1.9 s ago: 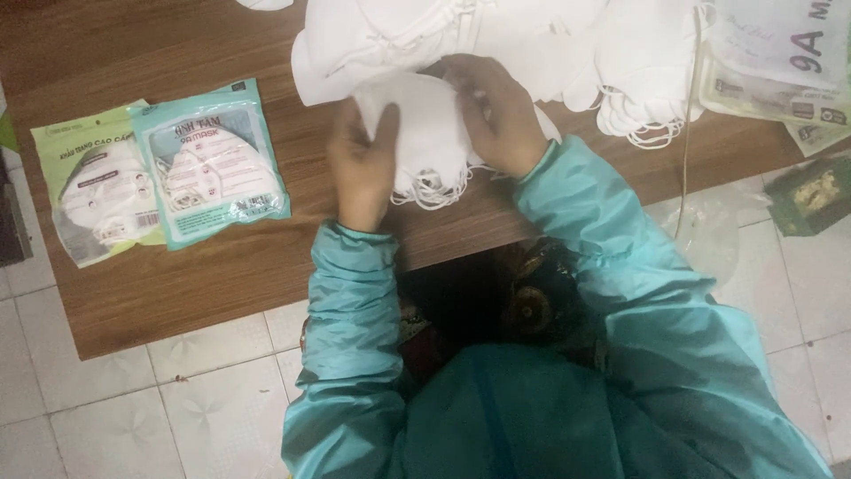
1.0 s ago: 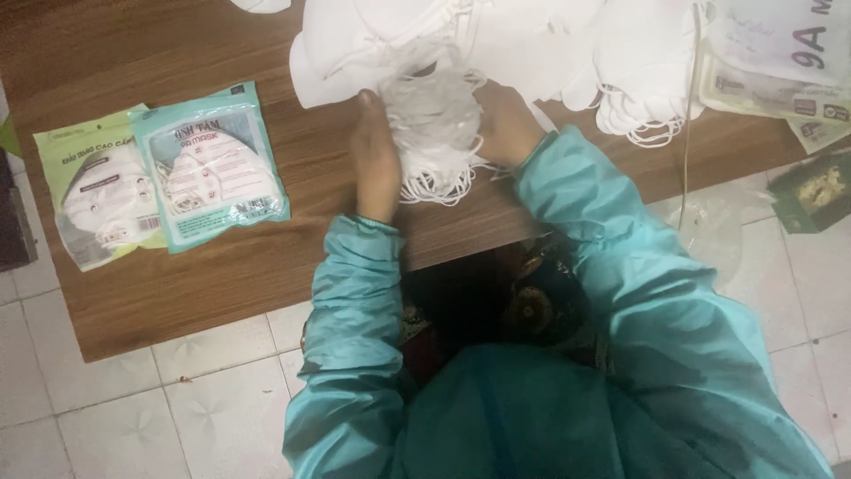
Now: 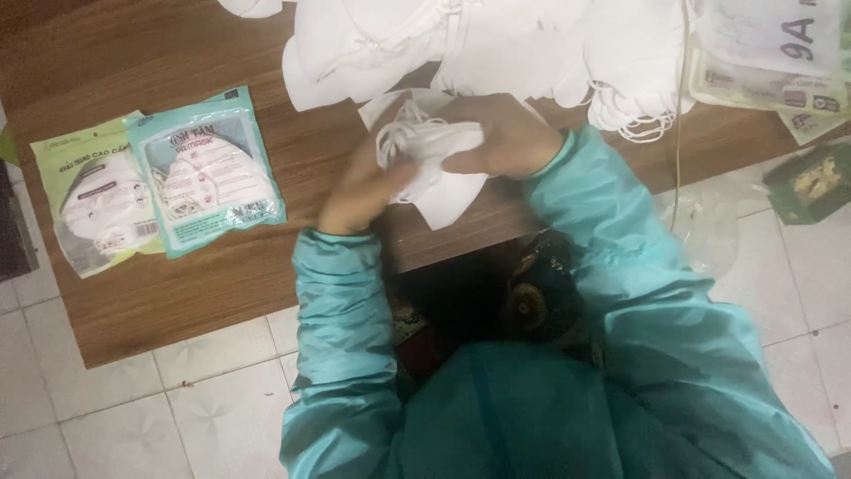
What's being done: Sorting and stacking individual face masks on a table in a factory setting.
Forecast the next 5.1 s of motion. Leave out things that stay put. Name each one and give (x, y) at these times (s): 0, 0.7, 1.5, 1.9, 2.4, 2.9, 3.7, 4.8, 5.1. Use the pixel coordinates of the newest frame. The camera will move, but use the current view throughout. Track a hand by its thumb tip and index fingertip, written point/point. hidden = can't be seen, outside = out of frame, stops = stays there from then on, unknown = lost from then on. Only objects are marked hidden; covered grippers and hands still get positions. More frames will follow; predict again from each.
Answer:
left hand: (418, 166)/(419, 120) (385, 100)/(406, 116) (384, 108)/(405, 125) (403, 137)/(396, 111) (387, 107)/(410, 119) (387, 107)/(412, 122) (398, 127)/(407, 120) (391, 107)/(411, 121) (395, 109)/(419, 123)
right hand: (455, 166)/(438, 125) (465, 144)/(454, 101) (457, 159)/(447, 106) (453, 160)/(447, 132) (451, 166)/(448, 153) (455, 162)/(441, 153) (453, 162)/(440, 135) (450, 175)/(443, 138) (444, 171)/(447, 116)

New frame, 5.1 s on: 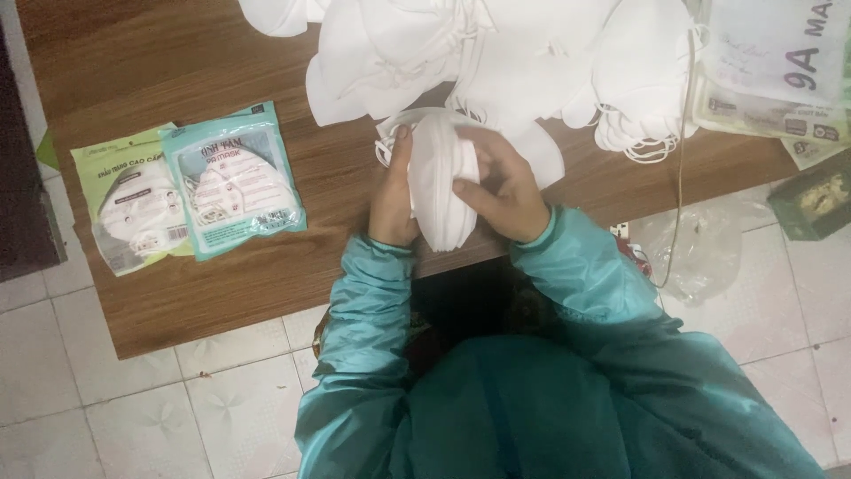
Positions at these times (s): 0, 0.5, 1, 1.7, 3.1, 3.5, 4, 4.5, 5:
bundle of white folded masks: (443, 178) (443, 177) (446, 178) (446, 178) (448, 180) (447, 174) (373, 143) (373, 139) (328, 123)
9A MASK plastic pouch: (781, 48) (781, 48) (781, 48) (781, 48) (781, 48) (781, 48) (770, 47) (740, 45) (541, 44)
left hand: (408, 122)/(431, 135) (408, 121)/(423, 133) (410, 116)/(428, 130) (410, 118)/(428, 134) (411, 124)/(420, 132) (440, 152)/(420, 135) (357, 149)/(344, 120) (360, 144)/(345, 114) (310, 134)/(330, 113)
right hand: (452, 182)/(456, 130) (462, 183)/(455, 149) (465, 168)/(456, 134) (466, 168)/(464, 121) (468, 166)/(469, 117) (459, 168)/(470, 123) (673, 68)/(678, 49) (701, 83)/(717, 63) (556, 50)/outside

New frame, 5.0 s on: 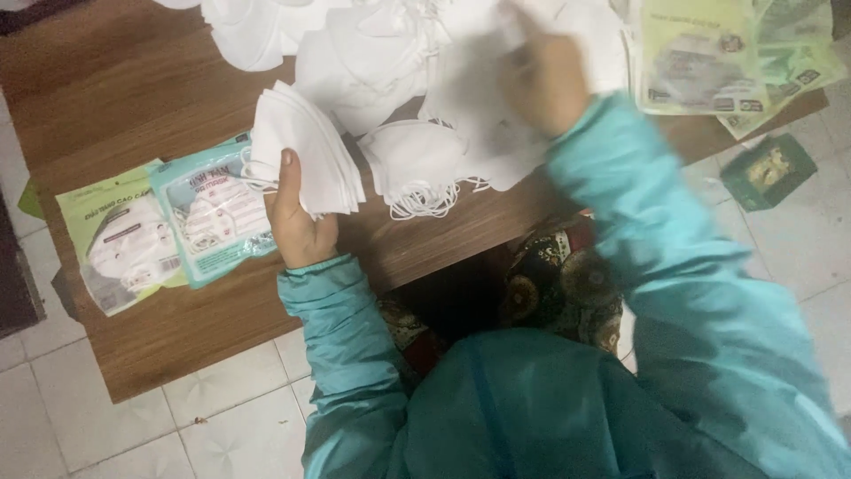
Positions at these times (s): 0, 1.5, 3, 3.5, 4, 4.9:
bundle of white folded masks: (306, 149) (447, 139) (437, 170) (434, 187) (456, 169) (425, 181)
9A MASK plastic pouch: (492, 60) (349, 195) (328, 178) (307, 194) (335, 178) (358, 167)
left hand: (289, 161)/(307, 140) (444, 169)/(386, 135) (405, 178)/(394, 149) (396, 175)/(392, 146) (395, 181)/(390, 150) (423, 186)/(416, 156)
right hand: (514, 64)/(512, 13) (444, 130)/(481, 117) (439, 177)/(437, 141) (433, 187)/(428, 171) (455, 168)/(438, 146) (430, 173)/(423, 159)

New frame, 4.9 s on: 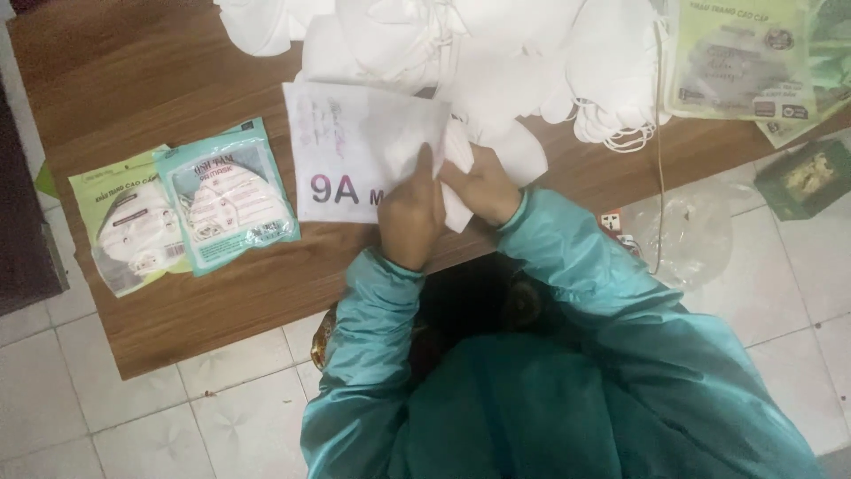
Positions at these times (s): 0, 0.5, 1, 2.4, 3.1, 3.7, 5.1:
bundle of white folded masks: (436, 170) (420, 172) (415, 172) (196, 142) stops
9A MASK plastic pouch: (368, 153) (427, 166) (452, 178) (223, 138) stops
stack of white masks with ear loops: hidden hidden hidden (413, 151) (462, 121) (449, 121) (436, 130)
left hand: (434, 175)/(428, 145) (490, 203)/(493, 177) (402, 183)/(342, 145) (395, 150)/(362, 117) (449, 119)/(392, 80) (378, 113)/(377, 100) (412, 127)/(410, 111)
right hand: (442, 162)/(435, 148) (450, 182)/(437, 183) (458, 190)/(449, 151) (436, 165)/(443, 95) (492, 102)/(502, 58) (461, 112)/(469, 76) (449, 117)/(445, 107)

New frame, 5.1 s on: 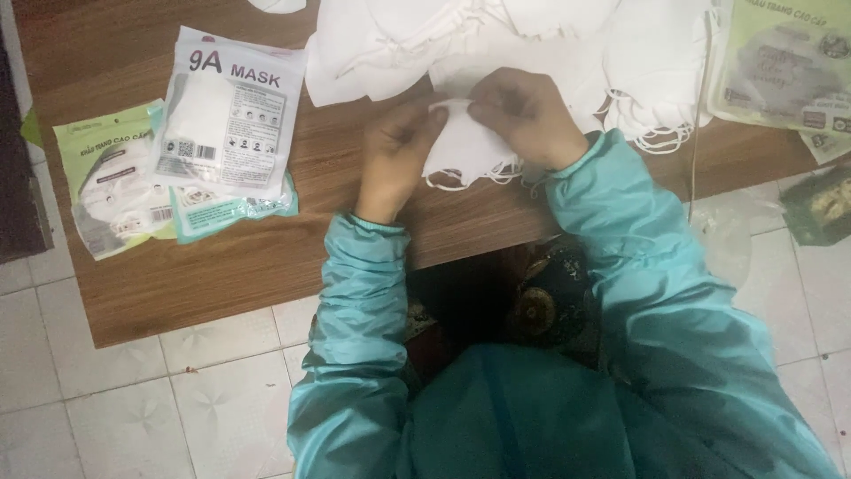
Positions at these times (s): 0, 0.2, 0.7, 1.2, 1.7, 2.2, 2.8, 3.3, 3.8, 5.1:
single white folded mask: (461, 141) (446, 127) (404, 112) (407, 114) (401, 107) hidden hidden hidden hidden hidden
single white folded mask: hidden hidden hidden hidden (477, 123) (450, 144) (403, 111) (408, 114) hidden hidden
single white folded mask: hidden hidden hidden hidden hidden hidden hidden (488, 104) (456, 136) hidden
left hand: (437, 118)/(437, 100) (410, 108)/(411, 95) (383, 101)/(382, 84) (384, 105)/(383, 87) (390, 104)/(384, 87) (424, 118)/(425, 101) (378, 99)/(377, 83) (381, 102)/(378, 86) (412, 118)/(416, 102) (413, 121)/(418, 105)
right hand: (476, 110)/(473, 100) (485, 91)/(486, 81) (483, 118)/(491, 62) (482, 116)/(486, 59) (488, 97)/(486, 87) (461, 109)/(461, 97) (485, 106)/(487, 59) (494, 89)/(492, 74) (467, 112)/(468, 100) (458, 114)/(454, 86)

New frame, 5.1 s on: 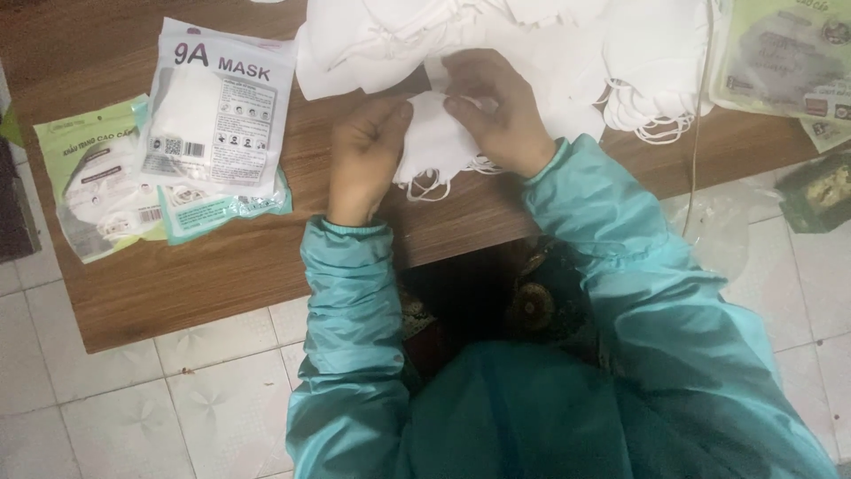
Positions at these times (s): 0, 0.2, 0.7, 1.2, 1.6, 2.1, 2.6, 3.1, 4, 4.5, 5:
single white folded mask: (435, 138) (431, 141) (433, 137) (393, 108) (396, 109) (408, 116) hidden hidden hidden hidden hidden
single white folded mask: hidden hidden hidden hidden (484, 96) (460, 147) (445, 148) (397, 109) (400, 115) stops
left hand: (406, 113)/(411, 97) (404, 112)/(410, 98) (415, 111)/(416, 93) (353, 94)/(349, 73) (360, 95)/(356, 74) (387, 104)/(383, 83) (422, 113)/(426, 97) (364, 98)/(358, 77) (371, 102)/(366, 81) stops
right hand: (452, 106)/(448, 77) (451, 114)/(447, 93) (446, 110)/(447, 94) (467, 97)/(469, 66) (472, 112)/(474, 63) (468, 122)/(464, 94) (449, 120)/(448, 104) (486, 105)/(487, 63) (480, 101)/(484, 58) (489, 89)/(492, 81) (503, 58)/(498, 48)

